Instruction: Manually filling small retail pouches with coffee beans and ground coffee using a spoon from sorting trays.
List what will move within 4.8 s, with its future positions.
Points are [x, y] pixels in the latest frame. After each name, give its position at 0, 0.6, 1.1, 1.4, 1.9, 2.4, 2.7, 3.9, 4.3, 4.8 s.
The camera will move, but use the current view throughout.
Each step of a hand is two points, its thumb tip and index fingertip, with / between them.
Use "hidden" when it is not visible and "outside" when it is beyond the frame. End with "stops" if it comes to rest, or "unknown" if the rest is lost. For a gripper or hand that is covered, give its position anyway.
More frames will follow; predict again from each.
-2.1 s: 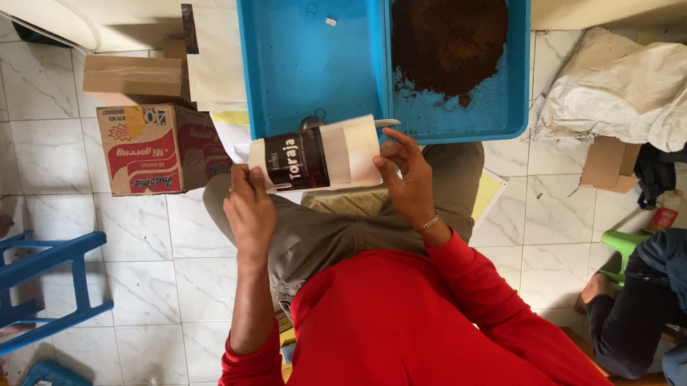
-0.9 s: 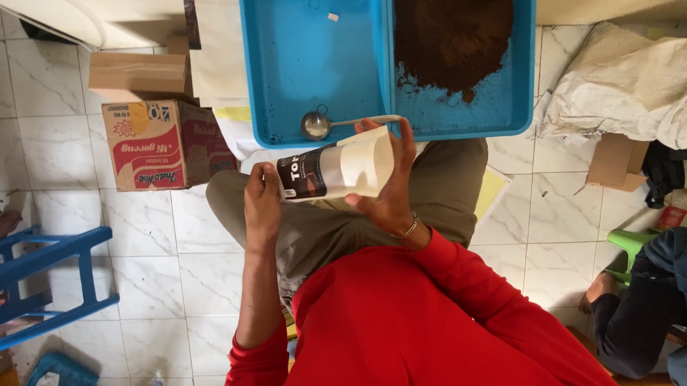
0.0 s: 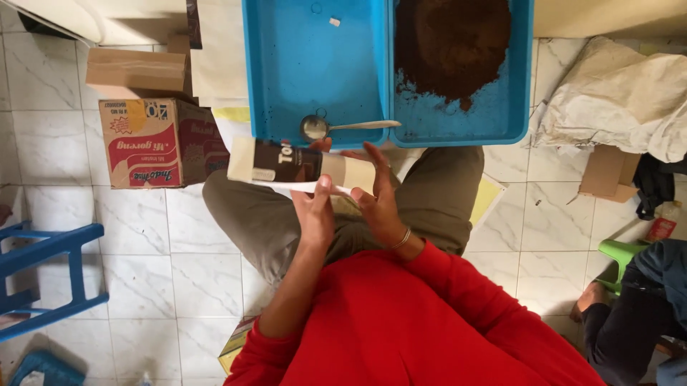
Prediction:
white Toraja coffee pouch with black label: [301, 168] [290, 180] [318, 208] [298, 204] [236, 201] [220, 197] [248, 182] [283, 203] [331, 202] [359, 196]
long-handled metal spoon: [346, 127] [346, 127] [346, 127] [342, 128] [348, 139] [345, 146] [347, 153] [407, 142] [428, 135] [424, 134]
left hand: [327, 175]/[300, 141] [327, 205]/[281, 151] [343, 217]/[291, 168] [336, 217]/[271, 169] [278, 206]/[219, 172] [269, 213]/[204, 170] [282, 212]/[226, 166] [326, 222]/[254, 179] [369, 211]/[301, 179] [384, 201]/[323, 178]
right hand: [354, 192]/[366, 144] [335, 231]/[337, 170] [363, 141]/[364, 117] [369, 131]/[369, 118] [371, 144]/[374, 131] [373, 146]/[370, 137] [377, 154]/[370, 142] [441, 150]/[430, 140] [451, 153]/[442, 142] [448, 147]/[437, 137]

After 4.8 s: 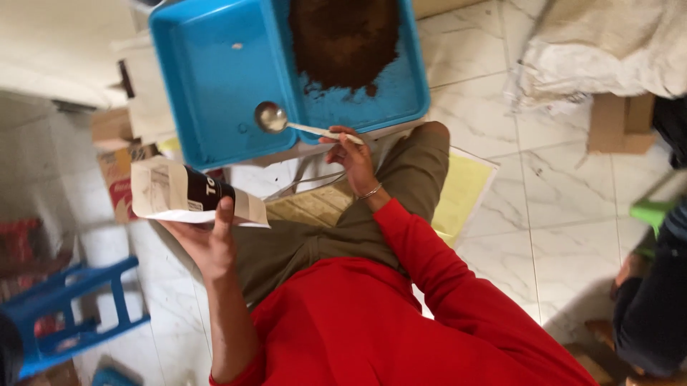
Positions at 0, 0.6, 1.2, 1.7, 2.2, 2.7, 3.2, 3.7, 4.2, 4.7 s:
white Toraja coffee pouch with black label: [196, 195] [79, 283] [106, 241] [112, 246] [123, 238] [156, 204] [185, 189] [271, 194] [300, 178] [289, 168]
long-handled metal spoon: [305, 128] [294, 125] [301, 124] [301, 124] [329, 112] [350, 117] [357, 100] stops
left hand: [228, 196]/[151, 185] [95, 279]/[25, 301] [121, 231]/[61, 240] [123, 236]/[74, 241] [132, 230]/[87, 233] [178, 206]/[125, 199] [227, 198]/[140, 165] [278, 218]/[235, 163] [305, 178]/[300, 183] [318, 189]/[315, 198]
right hand: [343, 134]/[332, 127] [327, 130]/[317, 126] [330, 130]/[321, 124] [318, 131]/[314, 127] [345, 131]/[339, 122] [367, 133]/[372, 123] [346, 151]/[347, 145] [273, 212]/[273, 166] [298, 190]/[294, 144] [289, 175]/[283, 133]

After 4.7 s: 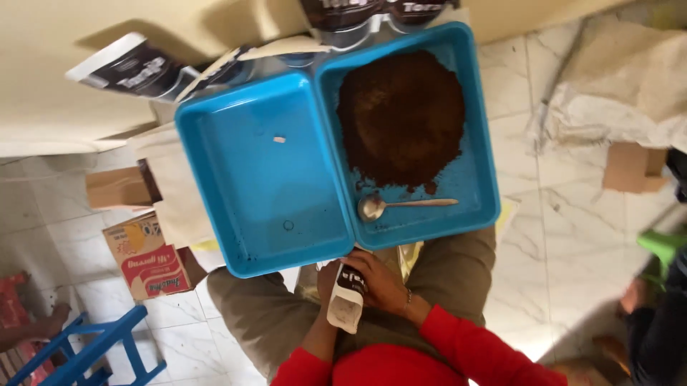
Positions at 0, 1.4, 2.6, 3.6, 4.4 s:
white Toraja coffee pouch with black label: [349, 293] [349, 317] [259, 336] [272, 323] [321, 283]
long-handled metal spoon: [404, 204] [404, 204] [394, 211] [405, 224] [464, 208]
left hand: [349, 270]/[346, 279] [349, 275]/[344, 263] [284, 350]/[228, 312] [300, 346]/[253, 295] [350, 298]/[317, 248]
right hand: [346, 296]/[342, 259] [341, 321]/[349, 287] [401, 219]/[403, 214] [439, 238]/[442, 220] [498, 245]/[488, 228]

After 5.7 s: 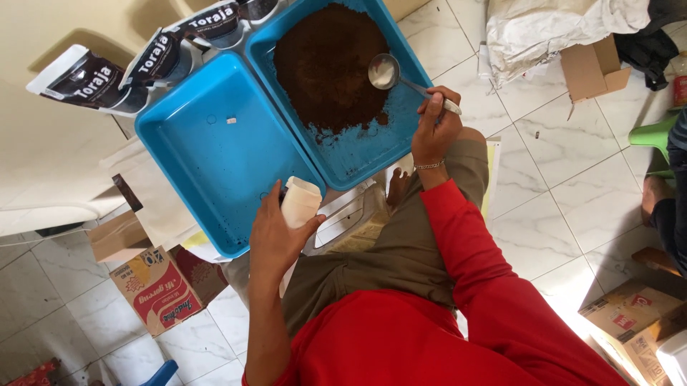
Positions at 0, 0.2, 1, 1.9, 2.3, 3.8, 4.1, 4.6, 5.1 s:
white Toraja coffee pouch with black label: [297, 212] [301, 220] [357, 230] [267, 233] [286, 193] [259, 127] [259, 127] [267, 127] [276, 130]
long-handled metal spoon: [411, 85] [405, 86] [410, 97] [412, 107] [412, 100] [400, 75] [383, 91] [380, 89] [384, 84]
left hand: [326, 217]/[277, 184] [327, 224]/[281, 190] [375, 266]/[350, 193] [289, 251]/[236, 192] [313, 214]/[268, 151] [286, 149]/[252, 97] [284, 149]/[246, 97] [292, 150]/[256, 97] [301, 150]/[265, 98]
right hand: [443, 97]/[428, 94] [436, 97]/[422, 94] [445, 106]/[431, 109] [438, 112]/[429, 113] [432, 103]/[421, 107] [424, 93]/[408, 84] [412, 101]/[397, 98] stops

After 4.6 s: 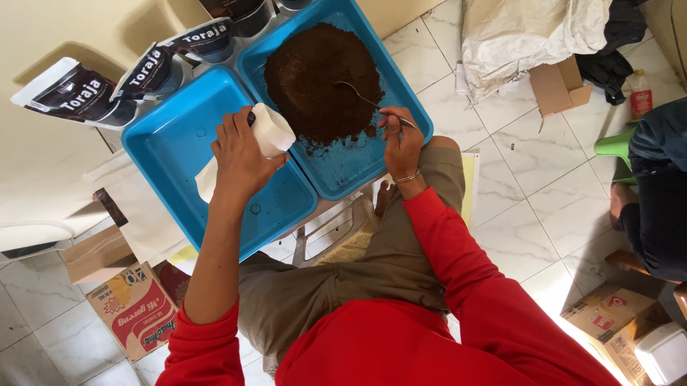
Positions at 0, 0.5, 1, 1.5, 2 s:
white Toraja coffee pouch with black label: [261, 139] [270, 142] [273, 146] [277, 170] [280, 158]
long-handled metal spoon: [370, 103] [375, 99] [366, 72] [372, 56] [356, 65]
left hand: [286, 162]/[251, 111] [294, 162]/[259, 112] [300, 147]/[251, 104] [291, 127]/[256, 118] [289, 112]/[262, 105]
right hand: [398, 114]/[382, 112] [399, 112]/[384, 109] [392, 85]/[379, 74] [400, 73]/[384, 65] [376, 78]/[364, 69]

